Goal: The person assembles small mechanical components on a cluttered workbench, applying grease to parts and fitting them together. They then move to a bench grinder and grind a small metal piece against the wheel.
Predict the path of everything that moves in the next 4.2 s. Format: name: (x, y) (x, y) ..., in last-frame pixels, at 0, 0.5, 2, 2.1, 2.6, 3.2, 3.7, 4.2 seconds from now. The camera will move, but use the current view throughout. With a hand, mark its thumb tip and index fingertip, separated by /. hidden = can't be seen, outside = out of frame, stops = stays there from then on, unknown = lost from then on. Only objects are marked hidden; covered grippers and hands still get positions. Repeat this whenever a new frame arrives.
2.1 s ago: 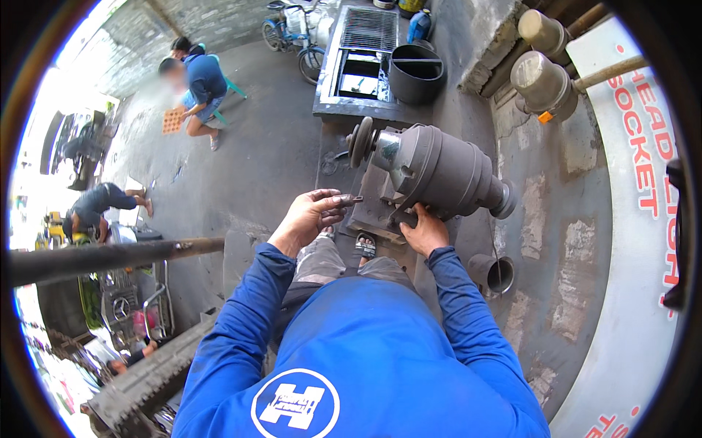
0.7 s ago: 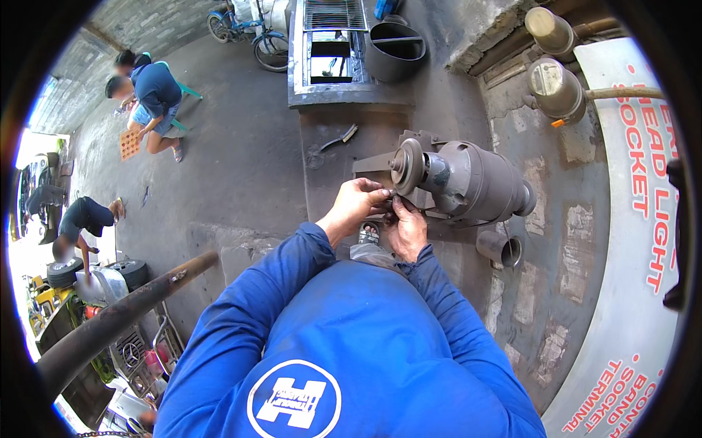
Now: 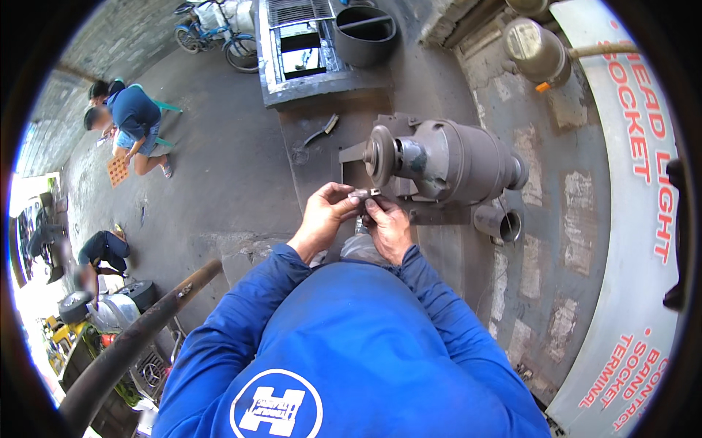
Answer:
left hand: (356, 198)/(351, 190) (360, 191)/(357, 183) (369, 194)/(365, 184) (366, 196)/(362, 185) (357, 192)/(359, 194) (365, 182)/(367, 186) (367, 189)/(366, 187) (371, 194)/(367, 183)
right hand: (368, 201)/(361, 196) (372, 193)/(365, 191) (378, 191)/(370, 187) (375, 192)/(367, 188) (370, 199)/(362, 194) (375, 190)/(368, 188) (376, 191)/(367, 189) (380, 191)/(372, 186)

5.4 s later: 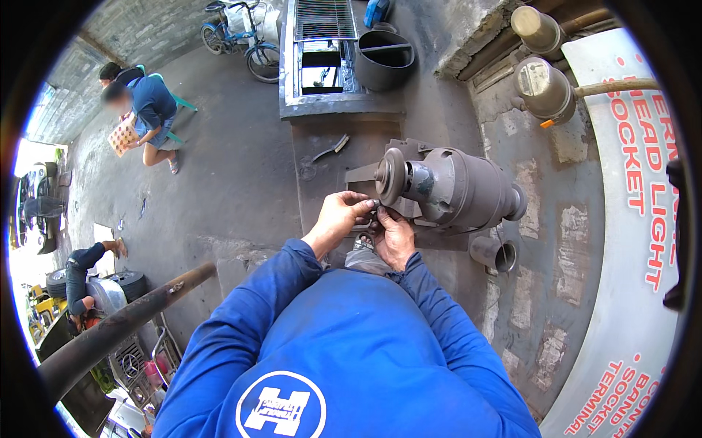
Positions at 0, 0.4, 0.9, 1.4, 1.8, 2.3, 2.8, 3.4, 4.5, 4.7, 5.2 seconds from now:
small metal part: (374, 206) (369, 215) (371, 200) (374, 205) (370, 201) (388, 215) (378, 208) stops
left hand: (372, 202)/(369, 199) (367, 221)/(362, 203) (353, 191)/(363, 194) (358, 198)/(368, 199) (355, 194)/(366, 195) (372, 208)/(386, 210) (361, 202)/(377, 204) (358, 205)/(371, 207) (365, 203)/(376, 207) stops
right hand: (380, 209)/(374, 205) (377, 220)/(370, 222) (381, 207)/(373, 213) (385, 213)/(380, 221) (380, 207)/(375, 220) (397, 224)/(396, 232) (388, 214)/(392, 215) (384, 218)/(389, 216) (390, 216)/(393, 222) (389, 214)/(395, 220) (389, 217)/(385, 229)

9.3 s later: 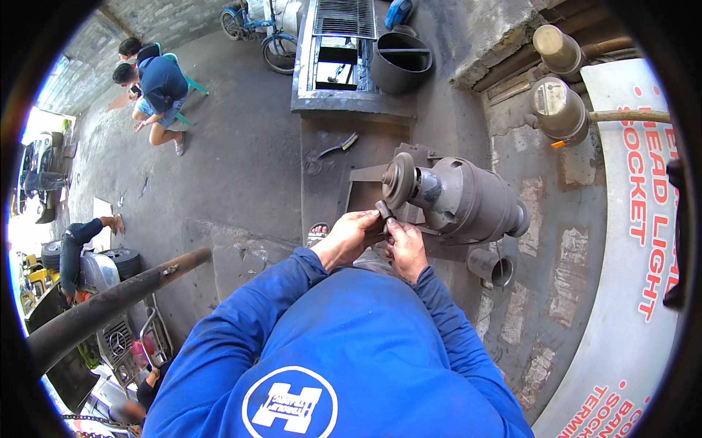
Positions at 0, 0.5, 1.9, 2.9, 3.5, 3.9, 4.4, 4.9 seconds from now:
left hand: (375, 211)/(386, 215) (377, 209)/(386, 215) (375, 207)/(383, 210) (368, 206)/(378, 208) (376, 206)/(382, 214) (374, 210)/(384, 214) (387, 225)/(386, 214) (391, 222)/(390, 216)

